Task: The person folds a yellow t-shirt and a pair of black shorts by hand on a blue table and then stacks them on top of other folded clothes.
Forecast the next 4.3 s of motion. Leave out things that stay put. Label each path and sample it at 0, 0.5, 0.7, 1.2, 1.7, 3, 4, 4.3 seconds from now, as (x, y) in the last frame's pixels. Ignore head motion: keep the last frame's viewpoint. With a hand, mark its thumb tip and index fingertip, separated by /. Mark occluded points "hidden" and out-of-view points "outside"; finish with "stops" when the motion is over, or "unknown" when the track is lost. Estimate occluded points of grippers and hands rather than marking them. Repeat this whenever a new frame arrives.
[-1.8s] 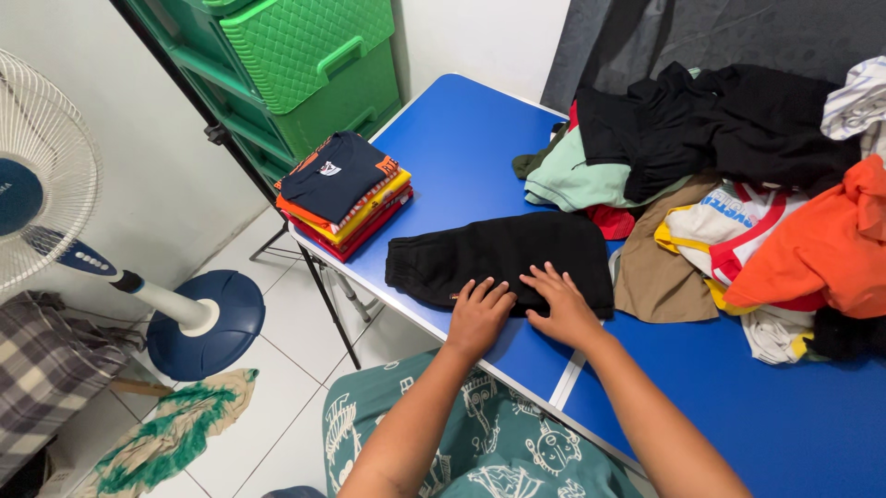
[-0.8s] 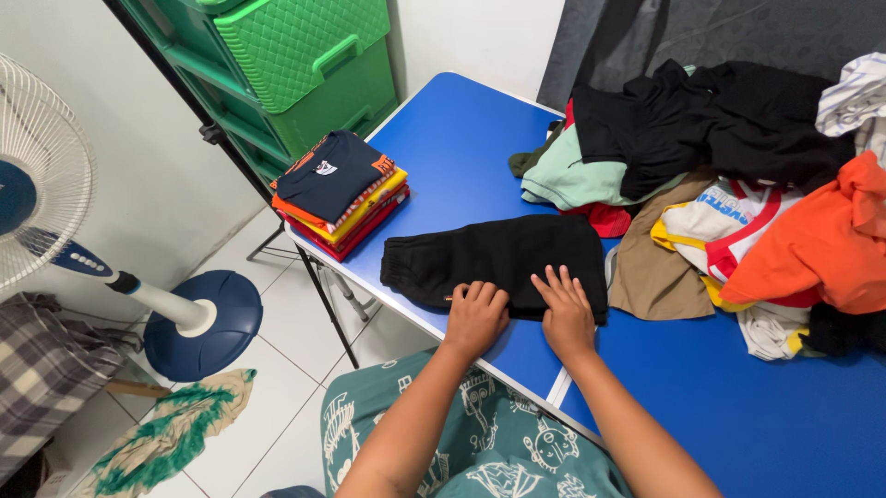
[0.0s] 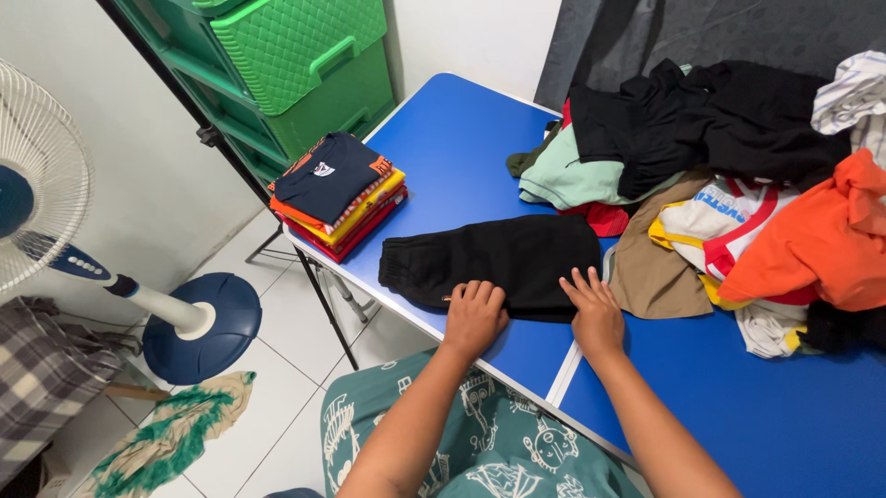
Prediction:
left hand: (501, 307)/(497, 298) (500, 309)/(497, 299) (501, 311)/(498, 303) (497, 303)/(501, 293) (452, 268)/(449, 258) (415, 259)/(386, 257) (415, 268)/(389, 264) (417, 270)/(391, 266)
right hand: (585, 304)/(562, 277) (547, 289)/(554, 258) (545, 290)/(554, 260) (545, 289)/(554, 259) (564, 284)/(566, 263) (574, 253)/(588, 242) (574, 248)/(598, 242) (575, 252)/(598, 249)

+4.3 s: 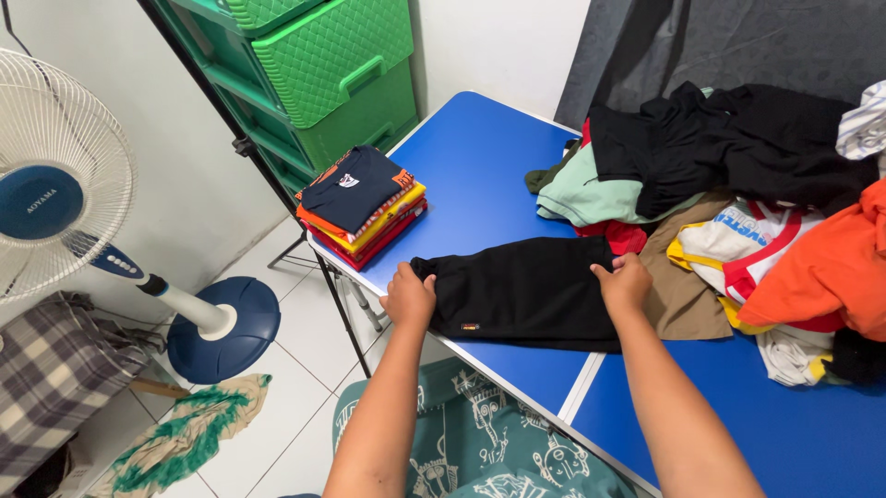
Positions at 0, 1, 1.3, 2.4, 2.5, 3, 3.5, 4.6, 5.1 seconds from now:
black shorts: (519, 292) (520, 292) (521, 291) (521, 293) (520, 290) (521, 291) (531, 292) (549, 290) (551, 290)
left hand: (434, 279)/(409, 274) (433, 279)/(409, 273) (434, 279)/(409, 273) (431, 277)/(407, 271) (431, 277)/(406, 271) (431, 275)/(406, 270) (439, 266)/(428, 263) (489, 308)/(499, 273) (485, 314)/(497, 273)
right hand: (593, 268)/(617, 266) (597, 277)/(615, 237) (596, 278)/(619, 236) (530, 288)/(533, 257) (527, 286)/(533, 256) (475, 317)/(472, 275) (472, 333)/(473, 277) (521, 269)/(517, 249) (525, 269)/(521, 249)

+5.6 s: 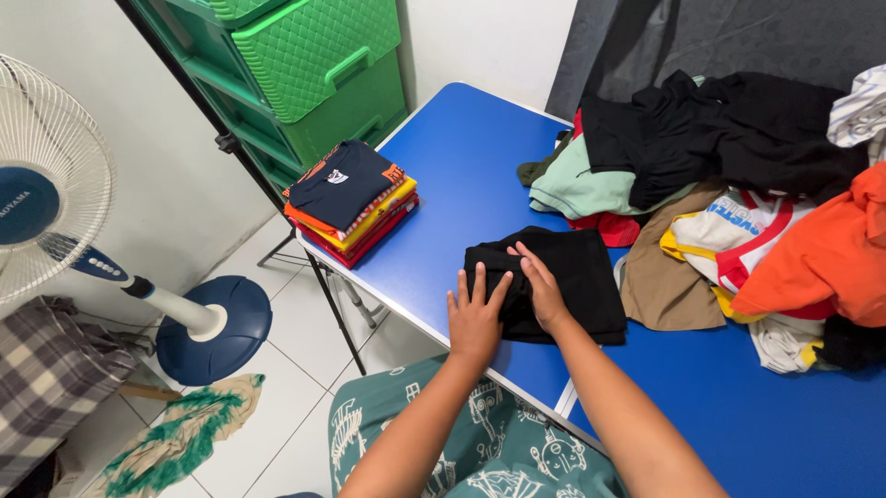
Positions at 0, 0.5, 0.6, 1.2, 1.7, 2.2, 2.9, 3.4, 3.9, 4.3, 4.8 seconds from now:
black shorts: (545, 285) (546, 285) (547, 285) (548, 287) (548, 287) (547, 288) (548, 286) (547, 288) (532, 286) (494, 289) (505, 285)
left hand: (499, 314)/(507, 274) (480, 314)/(489, 274) (480, 319)/(490, 279) (486, 313)/(502, 282) (480, 316)/(497, 284) (480, 316)/(494, 285) (483, 315)/(495, 286) (481, 330)/(473, 280) (475, 313)/(461, 271) (463, 299)/(424, 272) (498, 316)/(480, 270)
right hand: (528, 259)/(516, 245) (511, 275)/(517, 246) (512, 276)/(518, 245) (521, 273)/(527, 244) (520, 275)/(524, 248) (514, 274)/(505, 261) (507, 290)/(502, 259) (511, 293)/(520, 257) (504, 293)/(513, 258) (469, 301)/(473, 265) (495, 316)/(487, 278)

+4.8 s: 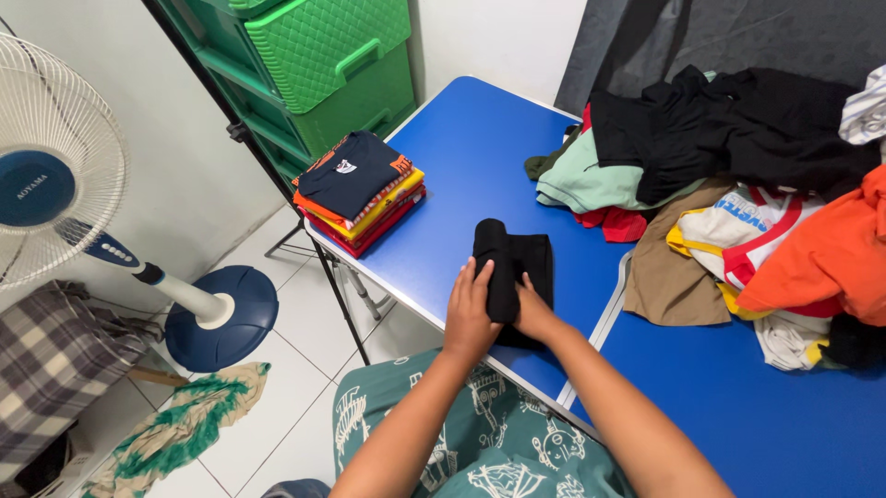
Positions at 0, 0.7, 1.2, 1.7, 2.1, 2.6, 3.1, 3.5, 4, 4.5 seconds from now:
black shorts: (511, 279) (516, 288) (516, 288) (517, 287) (513, 277) (502, 269) stops
left hand: (504, 310)/(487, 263) (527, 340)/(525, 276) (529, 345)/(542, 292) (533, 342)/(553, 306) (504, 334)/(533, 307) (477, 295)/(482, 280) (511, 303)/(499, 264) (507, 299)/(499, 265) stops
right hand: (500, 310)/(492, 272) (542, 276)/(537, 256) (546, 258)/(545, 252) (544, 247)/(546, 249) (551, 251)/(553, 253) (552, 274)/(556, 260) (519, 302)/(504, 262) (520, 299)/(508, 262) stops

